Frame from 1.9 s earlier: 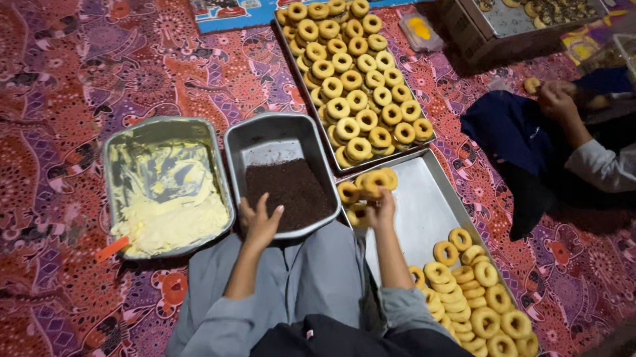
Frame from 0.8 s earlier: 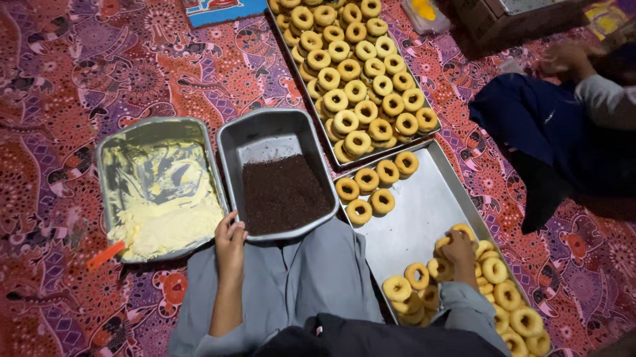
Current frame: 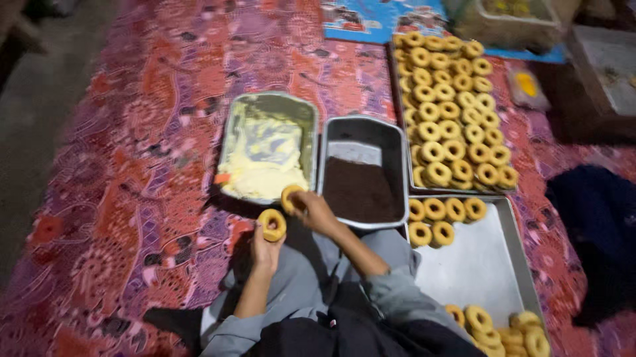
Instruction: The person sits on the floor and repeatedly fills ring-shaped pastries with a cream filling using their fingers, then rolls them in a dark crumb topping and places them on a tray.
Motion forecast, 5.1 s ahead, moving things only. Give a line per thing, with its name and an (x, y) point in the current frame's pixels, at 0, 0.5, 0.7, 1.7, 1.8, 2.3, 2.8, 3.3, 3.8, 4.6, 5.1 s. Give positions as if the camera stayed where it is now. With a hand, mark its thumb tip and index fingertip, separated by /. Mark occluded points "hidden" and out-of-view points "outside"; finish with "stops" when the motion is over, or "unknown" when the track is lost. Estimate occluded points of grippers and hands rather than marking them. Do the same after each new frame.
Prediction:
golden ring pastry: (271, 225) (251, 223) (259, 220) (254, 220) (258, 219) (257, 216) (342, 201) (343, 198) (367, 202) (490, 215) (490, 212)
golden ring pastry: (292, 198) (253, 213) (285, 185) (252, 208) (269, 190) (280, 207) (367, 202) (366, 188) (374, 196) (492, 210) (493, 207)
left hand: (256, 224)/(268, 217) (232, 222)/(245, 210) (233, 224)/(249, 212) (238, 225)/(247, 212) (238, 225)/(246, 212) (247, 224)/(249, 212) (342, 203)/(340, 201) (335, 193)/(343, 190) (358, 194)/(364, 193) (329, 191)/(333, 192) (334, 191)/(339, 192)
right hand: (294, 212)/(293, 200) (257, 218)/(250, 210) (267, 187)/(270, 187) (255, 219)/(250, 209) (264, 203)/(262, 196) (273, 218)/(271, 206) (364, 199)/(367, 196) (376, 194)/(375, 185) (392, 201)/(392, 196) (510, 197)/(511, 198) (496, 267)/(519, 275)

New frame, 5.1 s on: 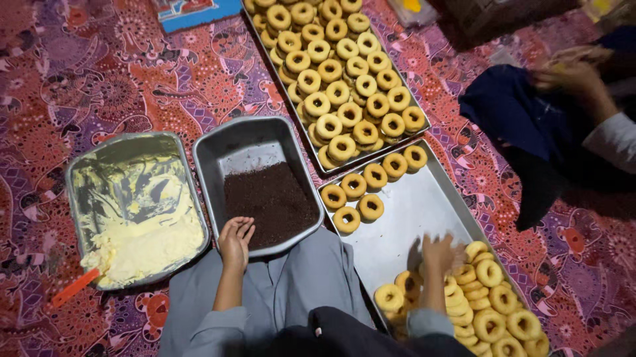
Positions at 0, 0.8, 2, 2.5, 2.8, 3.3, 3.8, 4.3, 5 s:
golden ring pastry: hidden (332, 257) (154, 298) (156, 281) (161, 285) (191, 270) (246, 211) (248, 215) (351, 251)
golden ring pastry: hidden (340, 247) (153, 245) (160, 245) (158, 248) (178, 261) (279, 206) (234, 215) (352, 243)
left hand: (234, 222)/(241, 220) (283, 275)/(284, 261) (114, 317)/(135, 295) (116, 295)/(138, 275) (124, 296)/(146, 279) (167, 275)/(182, 262) (241, 219)/(236, 218) (234, 219)/(244, 211) (231, 242)/(213, 228)
right hand: (423, 231)/(448, 229) (342, 264)/(348, 249) (142, 265)/(132, 258) (146, 268)/(137, 260) (150, 269)/(139, 267) (174, 291)/(159, 282) (279, 209)/(274, 204) (238, 230)/(237, 217) (350, 248)/(355, 249)

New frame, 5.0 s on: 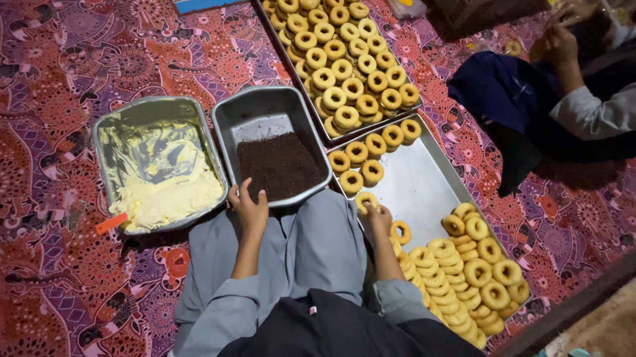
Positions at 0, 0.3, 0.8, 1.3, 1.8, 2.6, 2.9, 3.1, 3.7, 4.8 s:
golden ring pastry: hidden hidden hidden (306, 214) (218, 253) (181, 245) (181, 239) (181, 235) (178, 237) (267, 176)
pale golden ring pastry: hidden hidden (386, 235) (308, 210) (220, 236) (174, 205) (170, 208) (175, 210) (177, 228) (281, 163)
left hand: (263, 191)/(248, 178) (254, 203)/(240, 188) (248, 209)/(233, 199) (295, 225)/(294, 208) (185, 254)/(205, 236) (152, 255)/(165, 241) (155, 246)/(164, 233) (159, 247)/(165, 232) (158, 244)/(166, 227) (254, 181)/(260, 177)
right hand: (367, 201)/(370, 203) (369, 199)/(389, 202) (386, 231)/(396, 229) (303, 226)/(308, 201) (205, 246)/(200, 227) (173, 215)/(165, 210) (173, 221)/(169, 215) (179, 220)/(170, 214) (195, 238)/(181, 232) (287, 169)/(284, 159)

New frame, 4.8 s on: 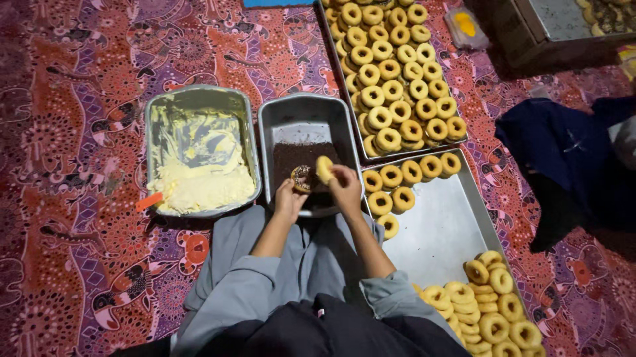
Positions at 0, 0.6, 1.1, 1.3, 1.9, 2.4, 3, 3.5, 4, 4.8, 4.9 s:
golden ring pastry: (304, 178) (358, 178) (420, 191) stops
pale golden ring pastry: (324, 170) (362, 171) (422, 187) stops
golden ring pastry: hidden hidden hidden hidden hidden hidden (356, 241) (249, 242) (208, 246) (203, 227) (201, 230)
browned ring pastry: hidden hidden hidden hidden hidden hidden (362, 236) (255, 232) (204, 242) (203, 199) (189, 226)
golden ring pastry: hidden hidden hidden hidden hidden (477, 246) (456, 255) stops
left hand: (292, 181)/(298, 178) (308, 183)/(311, 177) (275, 196)/(275, 196) (276, 192)/(276, 192) (271, 199)/(272, 198) (278, 205)/(279, 204) (337, 226)/(352, 223) (232, 229)/(240, 225) (180, 240)/(198, 227) (180, 232)/(195, 221) (181, 230)/(196, 216)
right hand: (331, 178)/(329, 167) (371, 174)/(369, 174) (424, 177)/(425, 189) (432, 177)/(445, 185) (483, 250)/(506, 241) (439, 251)/(442, 241) (363, 237)/(366, 220) (258, 228)/(263, 215) (209, 233)/(209, 223) (211, 205)/(205, 198) (203, 231)/(191, 223)

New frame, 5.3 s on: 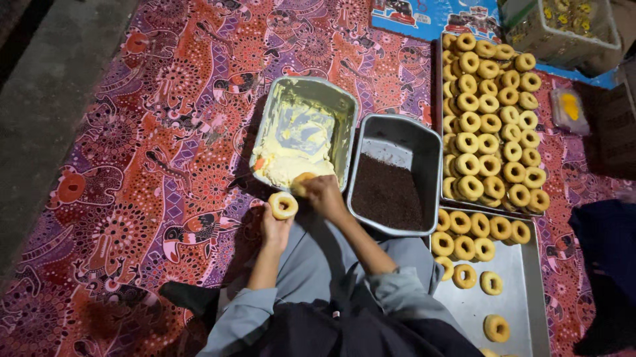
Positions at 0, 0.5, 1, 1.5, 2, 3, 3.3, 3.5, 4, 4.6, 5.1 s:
golden ring pastry: (283, 205) (287, 205) (381, 197) (375, 190) (459, 233) (500, 250) stops
browned ring pastry: (304, 184) (299, 192) (408, 199) (395, 189) (463, 229) (502, 246) stops
pale golden ring pastry: (491, 283) (491, 283) (491, 283) (491, 283) (491, 283) (495, 275) (467, 266) (483, 258) (322, 239) (280, 226) (279, 209)
browned ring pastry: (464, 276) (464, 276) (464, 276) (464, 276) (464, 276) (464, 276) (462, 274) (475, 261) (364, 208) (310, 171) (284, 199)
left hand: (264, 202)/(279, 197) (277, 203)/(291, 197) (384, 203)/(380, 198) (375, 190)/(386, 188) (390, 205)/(381, 186) (353, 201)/(352, 195) (358, 210)/(359, 203) (375, 225)/(377, 219) (316, 217)/(337, 217) (267, 213)/(280, 215) (264, 194)/(281, 192)
right hand: (308, 198)/(302, 186) (310, 203)/(307, 191) (417, 203)/(418, 198) (406, 199)/(412, 189) (480, 232)/(477, 229) (511, 271)/(522, 274) (483, 269)/(493, 272) (487, 257)/(496, 258) (365, 220)/(368, 208) (307, 184)/(308, 174) (299, 208)/(294, 196)

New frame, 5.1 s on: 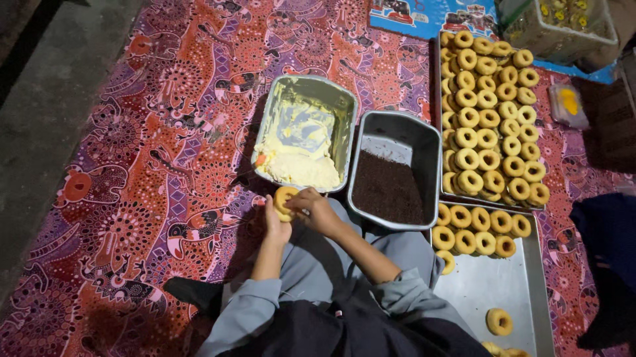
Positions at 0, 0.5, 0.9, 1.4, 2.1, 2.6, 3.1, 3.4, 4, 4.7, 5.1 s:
pale golden ring pastry: (281, 210) (285, 207) (290, 207) (339, 198) (370, 192) (419, 216) (523, 275) (521, 251) stops
browned ring pastry: (286, 199) (291, 191) (293, 199) (383, 189) (392, 186) (425, 214) (526, 273) (524, 247) stops
golden ring pastry: (499, 322) (499, 322) (499, 322) (499, 322) (499, 322) (499, 322) (497, 324) (497, 325) (495, 328) (441, 287) (353, 224)
golden ring pastry: hidden hidden hidden hidden hidden hidden hidden hidden hidden (449, 305) (351, 245)
left hand: (266, 195)/(283, 193) (272, 198)/(284, 188) (279, 199)/(289, 190) (336, 196)/(342, 192) (364, 190)/(373, 186) (397, 192)/(398, 192) (366, 184)/(367, 181) (364, 183)/(364, 179) (360, 189)/(361, 183) (360, 237)/(366, 233) (337, 225)/(360, 222)
right hand: (302, 207)/(296, 196) (304, 204)/(300, 196) (308, 214)/(305, 203) (385, 197)/(388, 190) (407, 199)/(411, 189) (447, 217)/(443, 214) (556, 264)/(544, 267) (555, 238)/(540, 242) (510, 312)/(518, 307) (453, 293)/(455, 289) (364, 241)/(371, 225)

